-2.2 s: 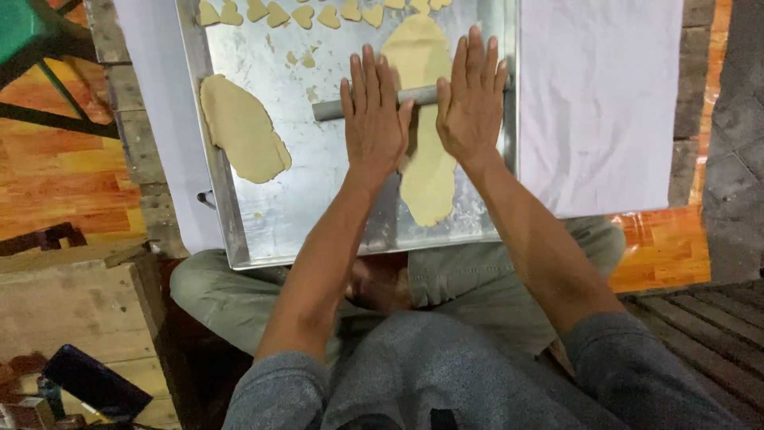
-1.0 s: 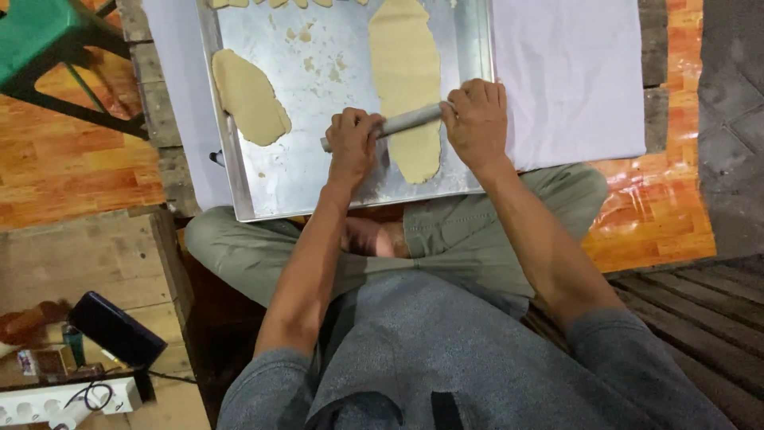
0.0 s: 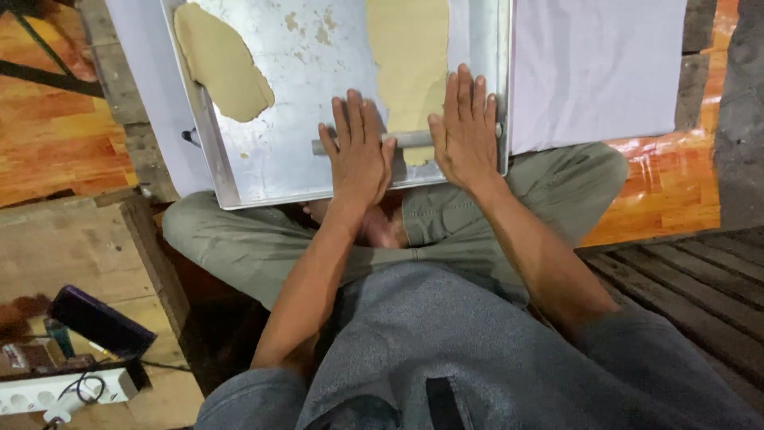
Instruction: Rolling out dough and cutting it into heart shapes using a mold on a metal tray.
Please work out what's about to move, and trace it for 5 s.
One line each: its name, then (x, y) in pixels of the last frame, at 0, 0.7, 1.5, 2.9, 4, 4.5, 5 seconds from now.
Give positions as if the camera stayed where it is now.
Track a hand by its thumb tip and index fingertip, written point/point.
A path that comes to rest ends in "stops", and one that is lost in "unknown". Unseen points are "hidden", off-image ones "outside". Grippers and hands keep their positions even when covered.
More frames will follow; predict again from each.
gray pipe rolling pin: (407, 140) (410, 176) (408, 188) (247, 130) stops
long rolled dough sheet: (409, 60) (409, 60) (409, 60) (409, 60) (403, 85) (415, 134) (422, 171)
left hand: (393, 142)/(365, 104) (398, 195)/(373, 159) (375, 217)/(378, 195) (376, 58)/(376, 23) outside (430, 98)/(440, 88) (449, 183)/(459, 177)
right hand: (434, 120)/(455, 77) (434, 183)/(455, 143) (473, 207)/(480, 170) (572, 326)/(546, 340) (547, 189)/(535, 185) (449, 127)/(469, 69) (460, 178)/(462, 161)

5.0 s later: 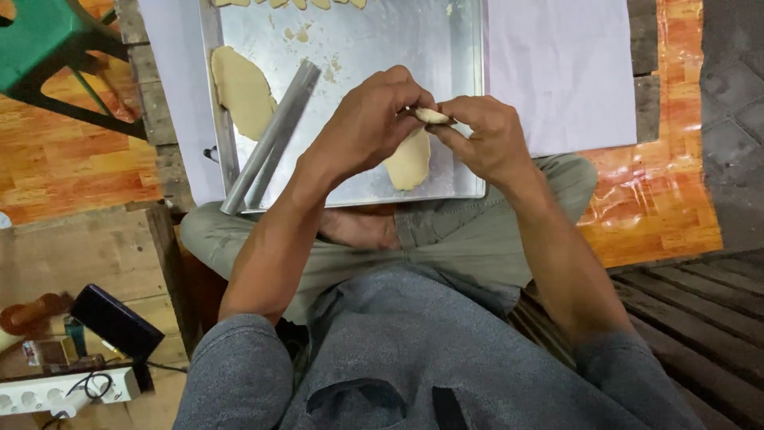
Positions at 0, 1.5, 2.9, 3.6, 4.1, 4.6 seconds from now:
long rolled dough sheet: (412, 148) (457, 52) (416, 96) (417, 70) stops
right hand: (436, 132)/(435, 113) (458, 67)/(464, 51) (485, 122)/(484, 117) (512, 58)/(537, 42) stops

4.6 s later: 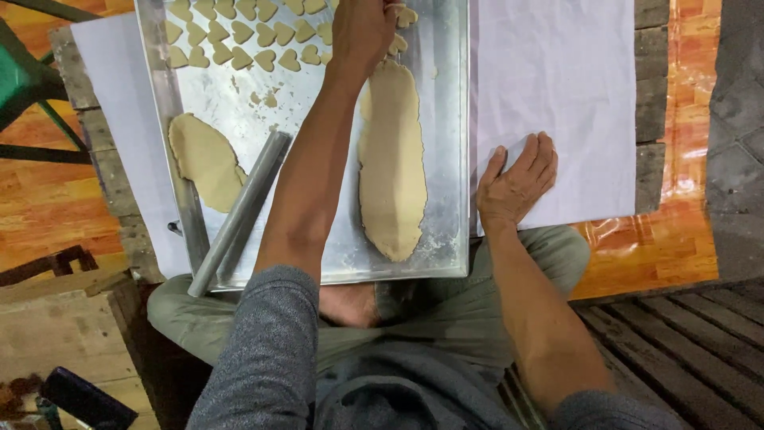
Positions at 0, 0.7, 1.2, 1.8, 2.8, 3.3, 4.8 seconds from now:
heart-shaped dough piece: (390, 8) (192, 79) (193, 76) hidden (195, 77) stops
heart-shaped dough piece: hidden (380, 46) (380, 46) (380, 46) (383, 52) (277, 54) (214, 75)
left hand: (391, 7)/(387, 5) (184, 74)/(190, 73) (178, 73)/(187, 72) (227, 64)/(230, 38) (374, 43)/(380, 40) (281, 56)/(281, 46) (387, 39)/(391, 28)

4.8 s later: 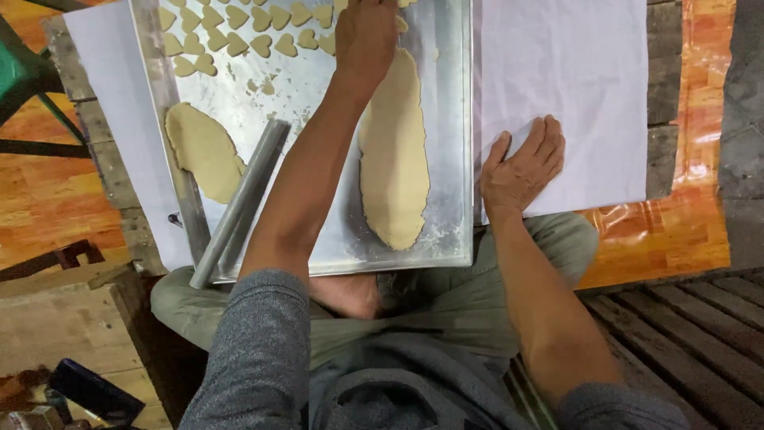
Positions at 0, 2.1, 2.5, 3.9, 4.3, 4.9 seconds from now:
heart-shaped dough piece: (400, 24) (227, 65) stops
heart-shaped dough piece: (407, 2) hidden hidden (249, 68) stops

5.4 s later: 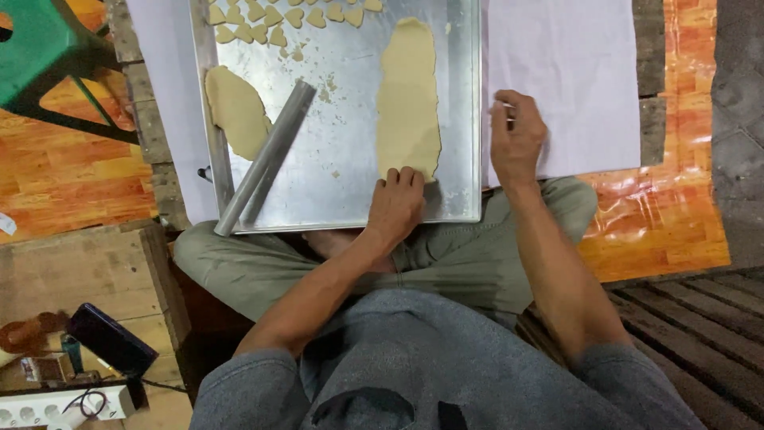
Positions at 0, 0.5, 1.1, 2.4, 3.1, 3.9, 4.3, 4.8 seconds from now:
gray pipe rolling pin: (263, 158) (263, 158) (263, 158) (263, 158) (263, 158) (263, 158) (275, 160) (277, 163)
long rolled dough sheet: (408, 103) (415, 106) (417, 112) (430, 121) (438, 110) (436, 116) (435, 124) (436, 125)
left hand: (415, 195)/(415, 179) (410, 199)/(412, 179) (403, 200)/(406, 183) (397, 53)/(401, 27) (433, 21)/(442, 11) (290, 117)/(275, 97) (280, 191)/(262, 176) (278, 193)/(264, 177)
right hand: (500, 103)/(499, 92) (423, 41)/(434, 21) (424, 42)/(429, 34) (470, 196)/(482, 182) (438, 204)/(442, 199) (453, 196)/(455, 183) (423, 208)/(435, 195) (426, 213)/(430, 206)

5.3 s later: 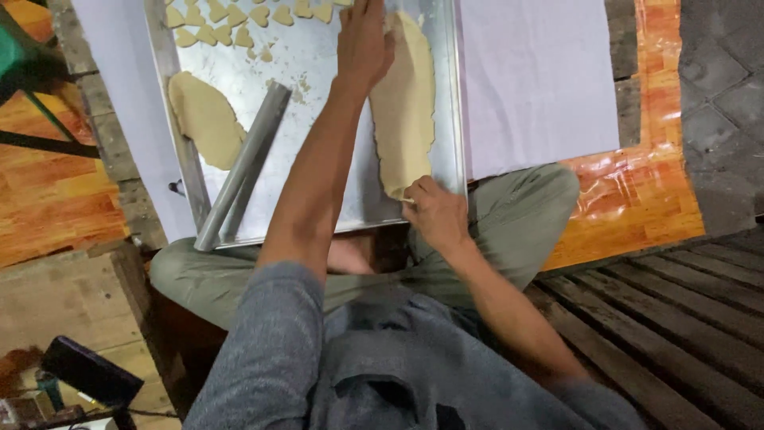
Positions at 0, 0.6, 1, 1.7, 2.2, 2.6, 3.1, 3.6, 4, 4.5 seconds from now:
gray pipe rolling pin: (240, 166) (240, 166) (240, 166) (240, 166) (250, 171) (359, 187) (374, 168) (370, 152) (369, 159) (374, 186)
left hand: (385, 37)/outside (408, 20)/(403, 12) (409, 15)/(397, 16) (390, 6)/outside (263, 180)/(252, 161) (359, 202)/(367, 181) (386, 179)/(390, 155) (379, 125)/(355, 92) (381, 145)/(358, 110) (376, 187)/(362, 154)
right hand: (411, 203)/(410, 194) (419, 191)/(418, 182) (421, 188)/(420, 179) (415, 190)/(414, 185) (431, 219)/(430, 210) (475, 191)/(466, 180) (411, 116)/(413, 87) (397, 101)/(406, 65) (397, 124)/(412, 85) (411, 162)/(420, 128)

